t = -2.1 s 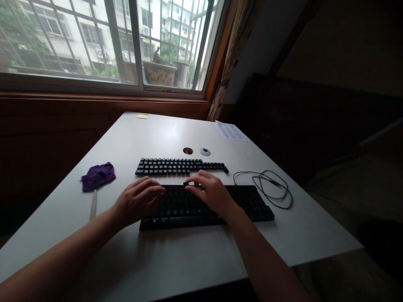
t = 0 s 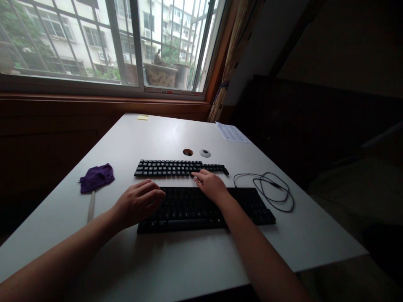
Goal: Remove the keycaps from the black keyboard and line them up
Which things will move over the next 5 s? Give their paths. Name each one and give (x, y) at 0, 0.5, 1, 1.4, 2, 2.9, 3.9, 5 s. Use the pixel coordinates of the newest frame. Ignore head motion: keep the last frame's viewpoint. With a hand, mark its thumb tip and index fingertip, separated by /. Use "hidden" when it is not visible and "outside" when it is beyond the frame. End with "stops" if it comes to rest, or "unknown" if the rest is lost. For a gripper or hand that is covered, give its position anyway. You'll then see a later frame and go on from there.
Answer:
wire keycap puller: (200, 182) (200, 181) (199, 181) (202, 181) (241, 187) (241, 201) (239, 196) (238, 198)
right hand: (196, 179)/(192, 174) (196, 179)/(192, 173) (196, 179)/(191, 173) (197, 177)/(193, 170) (247, 172)/(236, 175) (249, 190)/(241, 195) (235, 190)/(232, 198) (240, 189)/(233, 198)

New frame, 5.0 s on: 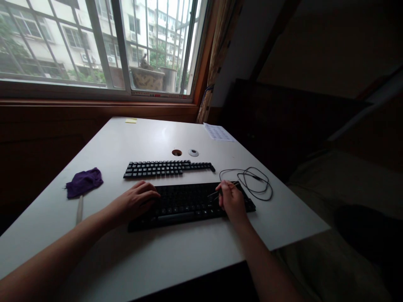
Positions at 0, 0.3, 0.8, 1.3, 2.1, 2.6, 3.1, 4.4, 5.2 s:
wire keycap puller: (221, 190) (203, 184) (172, 184) (171, 187) (171, 191) (169, 192) (175, 194) (175, 197) (180, 197)
wide black keycap: (211, 200) (191, 194) (157, 193) (155, 196) (152, 201) (151, 200) (157, 203) (160, 195) (163, 194)
left hand: (153, 201)/(160, 198) (153, 200)/(159, 195) (154, 200)/(157, 190) (154, 200)/(154, 198) (152, 205)/(154, 202) (152, 203)/(154, 200) (156, 205)/(157, 202) (156, 203)/(154, 194) (155, 199)/(157, 194)
right hand: (222, 182)/(218, 191) (207, 174)/(201, 183) (174, 177)/(171, 181) (175, 180)/(171, 184) (174, 185)/(170, 188) (172, 185)/(170, 189) (178, 185)/(175, 191) (164, 200)/(162, 193) (170, 197)/(167, 190)

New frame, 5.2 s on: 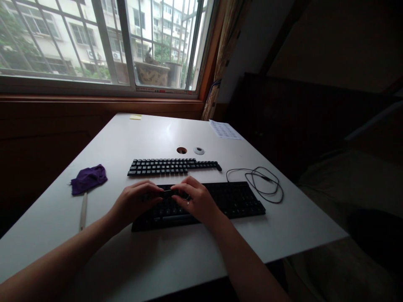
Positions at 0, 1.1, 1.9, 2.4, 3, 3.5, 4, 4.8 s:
wire keycap puller: (186, 198) (201, 177) (199, 181) stops
wide black keycap: (167, 194) (192, 174) (192, 175) (192, 172) stops
right hand: (175, 197)/(172, 190) (199, 175)/(196, 172) (200, 180)/(190, 175) (193, 180)/(191, 172) stops

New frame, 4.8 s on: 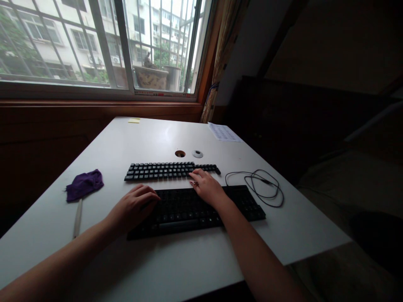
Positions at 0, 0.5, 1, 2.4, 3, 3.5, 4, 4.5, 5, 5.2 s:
wire keycap puller: (195, 184) (217, 172) (252, 190) (271, 210) (260, 199) (257, 197) stops
left hand: (156, 202)/(159, 202) (156, 202)/(159, 202) (155, 203)/(159, 202) (148, 195)/(151, 194) (145, 194)/(149, 193) stops
right hand: (192, 182)/(189, 174) (211, 166)/(208, 162) (255, 175)/(250, 185) (278, 201)/(267, 203) (258, 195)/(256, 204) (256, 190)/(259, 205) (257, 192)/(259, 206) (246, 194)/(249, 203) (251, 192)/(254, 208) (251, 192)/(255, 208)

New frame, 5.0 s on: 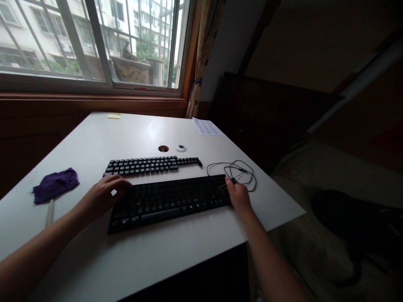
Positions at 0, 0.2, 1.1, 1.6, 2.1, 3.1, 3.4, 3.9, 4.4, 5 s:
wire keycap puller: (230, 183) (231, 183) (204, 174) (158, 180) (157, 182) (155, 187) (148, 194) (149, 197) (154, 192) (163, 187)
small black keycap: (221, 191) (221, 192) (188, 183) (138, 189) (137, 190) (134, 196) (140, 195) (141, 197) (133, 193) (142, 193)
left hand: (125, 190)/(130, 189) (125, 190)/(130, 188) (129, 191)/(134, 188) (137, 197)/(140, 187) (136, 196)/(138, 191) (134, 198)/(135, 192) (135, 202)/(139, 197) (137, 203)/(140, 197) (131, 197)/(134, 191) (135, 201)/(138, 194)
right hand: (226, 180)/(229, 194) (226, 179)/(230, 193) (198, 170)/(201, 186) (154, 176)/(151, 193) (152, 178)/(147, 196) (164, 175)/(167, 173) (146, 196)/(145, 196) (152, 194)/(147, 198) (154, 192)/(149, 193) (144, 200)/(143, 194)

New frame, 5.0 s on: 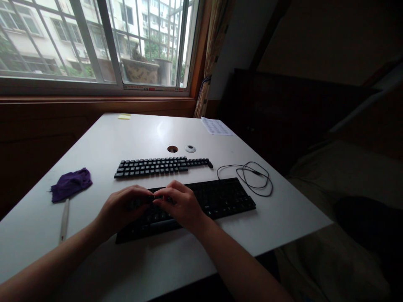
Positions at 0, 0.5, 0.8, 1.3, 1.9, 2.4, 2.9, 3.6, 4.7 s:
wire keycap puller: (174, 191) (182, 187) (186, 185) (200, 170) (201, 175) (201, 176) (207, 170) hidden (238, 197)
small black keycap: (153, 197) (154, 198) (171, 181) (192, 171) (192, 171) stops
left hand: (146, 204)/(149, 197) (148, 205)/(150, 197) (148, 201)/(153, 194) (151, 208)/(156, 209) (151, 208)/(156, 209) (151, 208)/(156, 209) (151, 207)/(156, 210) (150, 220)/(159, 216) (151, 215)/(157, 215)
right hand: (155, 204)/(155, 198) (156, 204)/(155, 198) (176, 185)/(175, 180) (195, 172)/(194, 171) (199, 175)/(194, 171) (197, 174)/(191, 168) (202, 171)/(201, 169) (161, 220)/(163, 226) (239, 195)/(238, 196)

